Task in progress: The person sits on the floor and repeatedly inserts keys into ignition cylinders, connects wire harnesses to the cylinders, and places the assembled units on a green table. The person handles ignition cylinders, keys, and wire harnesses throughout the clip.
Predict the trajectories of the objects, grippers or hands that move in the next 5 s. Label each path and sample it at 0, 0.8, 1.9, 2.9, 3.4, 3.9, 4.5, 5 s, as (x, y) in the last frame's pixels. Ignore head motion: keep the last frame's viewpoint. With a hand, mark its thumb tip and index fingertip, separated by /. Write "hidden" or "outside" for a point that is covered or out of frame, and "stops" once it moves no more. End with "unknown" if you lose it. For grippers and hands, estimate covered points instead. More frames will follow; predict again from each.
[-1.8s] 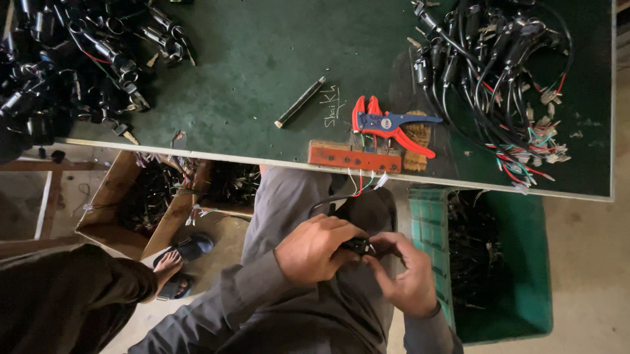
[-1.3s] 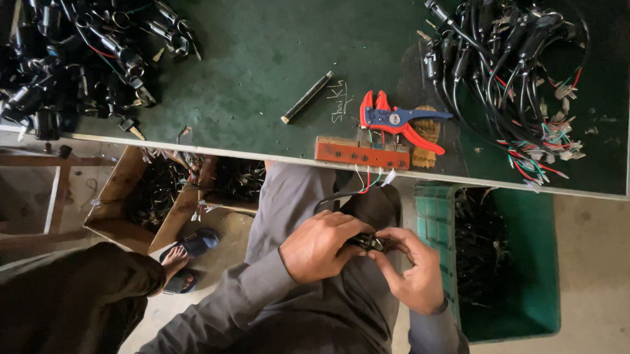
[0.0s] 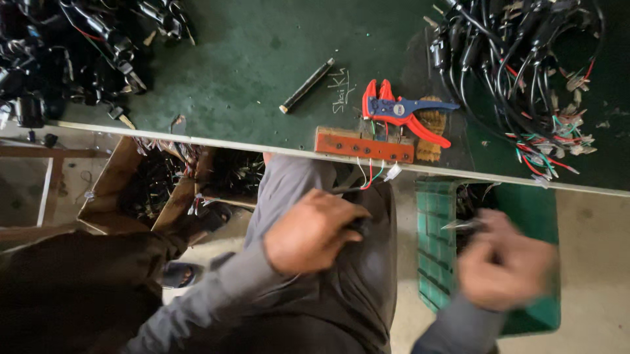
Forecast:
black ignition cylinder with wire harness: (349, 225) (350, 221) (368, 234) (364, 246) (363, 246) (366, 249) stops
black-headed keys on ring: (471, 226) (391, 230) (393, 239) (386, 247) stops
left hand: (359, 241)/(368, 214) (351, 235)/(364, 209) (365, 250)/(379, 219) (366, 259)/(375, 228) (366, 261)/(376, 230) (367, 264)/(376, 232) stops
right hand: (488, 222)/(492, 219) (393, 234)/(406, 229) (387, 235)/(396, 236) (383, 176)/(385, 176) (378, 176)/(382, 176) (397, 177)/(398, 176) (387, 180)/(390, 178) (390, 173)/(392, 171)

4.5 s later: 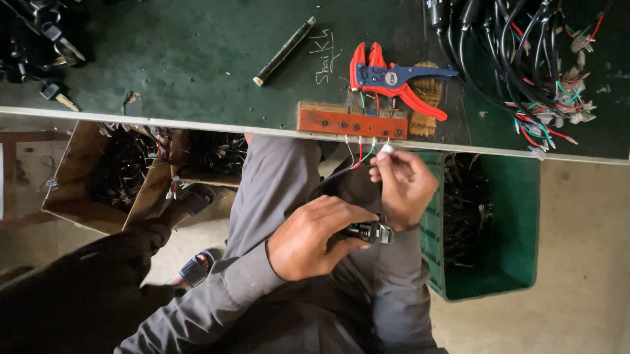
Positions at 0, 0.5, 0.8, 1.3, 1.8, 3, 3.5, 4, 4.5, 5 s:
black ignition cylinder with wire harness: (361, 231) (363, 235) (363, 234) (366, 235) (364, 236) (366, 240) (368, 239) (366, 232) (373, 225) hidden
black-headed keys on ring: (385, 234) (385, 239) (385, 238) (388, 239) (386, 240) (389, 248) (391, 248) (388, 234) (386, 243) hidden
left hand: (364, 250)/(375, 219) (363, 253)/(374, 221) (364, 253)/(373, 221) (366, 257)/(375, 224) (365, 256)/(375, 224) (363, 258)/(380, 230) (364, 258)/(383, 232) (362, 249)/(376, 222) (354, 233)/(387, 211) (359, 227)/(343, 150)
right hand: (383, 155)/(386, 152) (386, 148)/(388, 145) (386, 154)/(388, 152) (373, 153)/(365, 151) (367, 153)/(369, 154) (373, 150)/(360, 152) (394, 151)/(388, 149) (398, 228)/(388, 226) (397, 218)/(381, 225) (431, 254)/(438, 235)

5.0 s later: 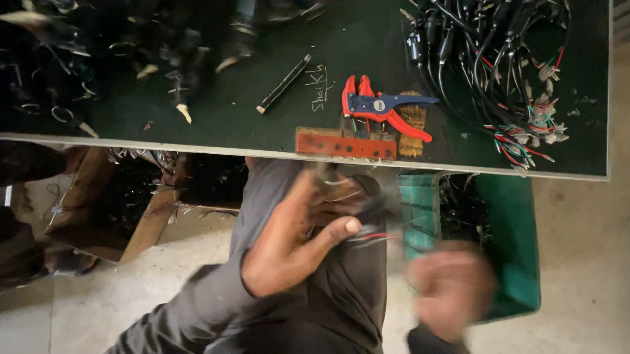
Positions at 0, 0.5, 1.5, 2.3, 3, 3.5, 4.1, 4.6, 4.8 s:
black ignition cylinder with wire harness: hidden (243, 66) (344, 215) (317, 216) (313, 227) (315, 227) (317, 206) (315, 183) (313, 181)
left hand: (345, 227)/(330, 162) (250, 127)/(263, 123) (341, 224)/(359, 206) (356, 222)/(352, 210) (345, 232)/(360, 226) (351, 230)/(347, 224) (346, 204)/(347, 201) (341, 178)/(340, 178) (339, 173)/(339, 177)
right hand: (417, 264)/(422, 245) (510, 111)/(518, 95) (413, 230)/(424, 199) (368, 227)/(371, 217) (367, 239)/(365, 233) (358, 240)/(359, 234) (358, 204)/(353, 201) (354, 176)/(359, 178) (353, 174)/(358, 175)

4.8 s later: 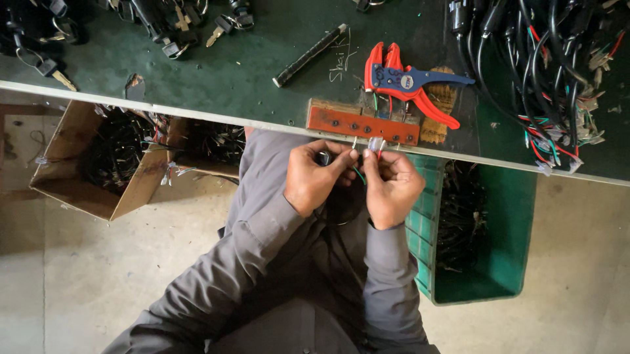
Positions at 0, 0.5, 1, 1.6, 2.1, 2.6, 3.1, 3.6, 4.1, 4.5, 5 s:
black ignition cylinder with wire harness: (323, 158) (322, 157) (324, 155) (335, 159) (335, 159) (335, 159) (337, 159) (337, 156) (337, 155) (337, 155) (334, 162)
left hand: (354, 152)/(353, 156) (353, 149)/(352, 153) (355, 145)/(353, 146) (366, 156)/(363, 161) (365, 152)/(364, 161) (362, 151)/(362, 161) (365, 154)/(364, 165) (365, 149)/(364, 158) (369, 149)/(365, 161) (369, 149)/(363, 162) (364, 155)/(347, 151)
right hand: (369, 154)/(374, 156) (367, 155)/(373, 157) (374, 156)/(377, 146) (375, 163)/(376, 165) (375, 161)/(377, 163) (375, 162)/(378, 165) (382, 158)/(387, 157) (376, 141)/(379, 135) (398, 157)/(401, 155) (371, 167)/(368, 167) (371, 153)/(366, 151)

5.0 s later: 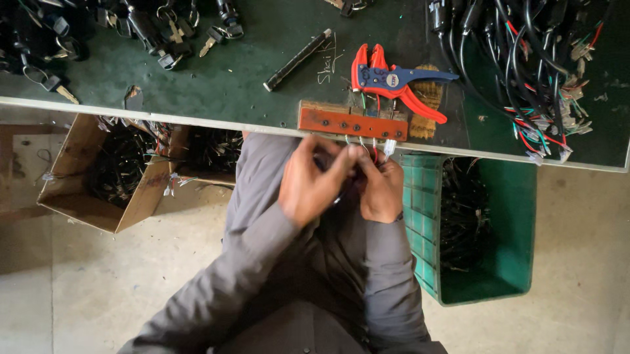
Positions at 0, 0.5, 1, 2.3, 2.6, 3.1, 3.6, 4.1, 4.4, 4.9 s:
black ignition cylinder with wire harness: (327, 162) (342, 212) (345, 211) (336, 206) (340, 210) (377, 238) hidden hidden hidden hidden
black-headed keys on ring: hidden (367, 212) (369, 220) (370, 217) (368, 217) (405, 239) hidden hidden hidden hidden
black ignition cylinder with key and wire harness: (148, 34) (148, 34) (148, 34) (148, 34) (148, 34) (148, 34) (210, 95) (270, 152) (305, 186) (307, 198)
left hand: (352, 152)/(337, 150) (342, 234)/(351, 206) (345, 231)/(366, 190) (343, 223)/(358, 196) (342, 228)/(361, 200) (379, 253)/(388, 216) (205, 55)/(211, 62) (271, 158)/(274, 148) (333, 202)/(328, 165) (342, 193)/(337, 190)
right hand: (363, 153)/(358, 151) (375, 218)/(365, 210) (368, 225)/(375, 216) (383, 226)/(377, 212) (376, 229)/(372, 216) (368, 234)/(357, 217) (573, 78)/(566, 83) (427, 171)/(419, 149) (391, 199)/(372, 196) (365, 215)/(353, 202)

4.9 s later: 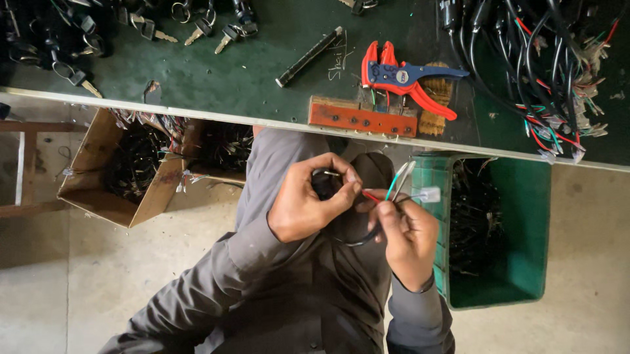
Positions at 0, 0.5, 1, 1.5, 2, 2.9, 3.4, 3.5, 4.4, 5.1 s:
black ignition cylinder with key and wire harness: (325, 185) (331, 188) (332, 195) (337, 179) (335, 159) (330, 151) (333, 147) (339, 155) (340, 150) (338, 144)
left hand: (357, 185)/(352, 182) (360, 191)/(371, 174) (365, 202)/(375, 193) (370, 186)/(371, 184) (363, 163)/(365, 162) (357, 144)/(357, 146) (361, 143)/(363, 145) (366, 147)/(370, 152) (367, 149)/(366, 157) (367, 145)/(365, 157)
right hand: (379, 209)/(367, 196) (386, 203)/(385, 190) (384, 209)/(384, 198) (375, 192)/(374, 191) (384, 162)/(387, 166) (388, 147)/(396, 140) (393, 144)/(397, 141) (393, 142)/(396, 141) (386, 153)/(392, 155) (403, 151)/(407, 141)

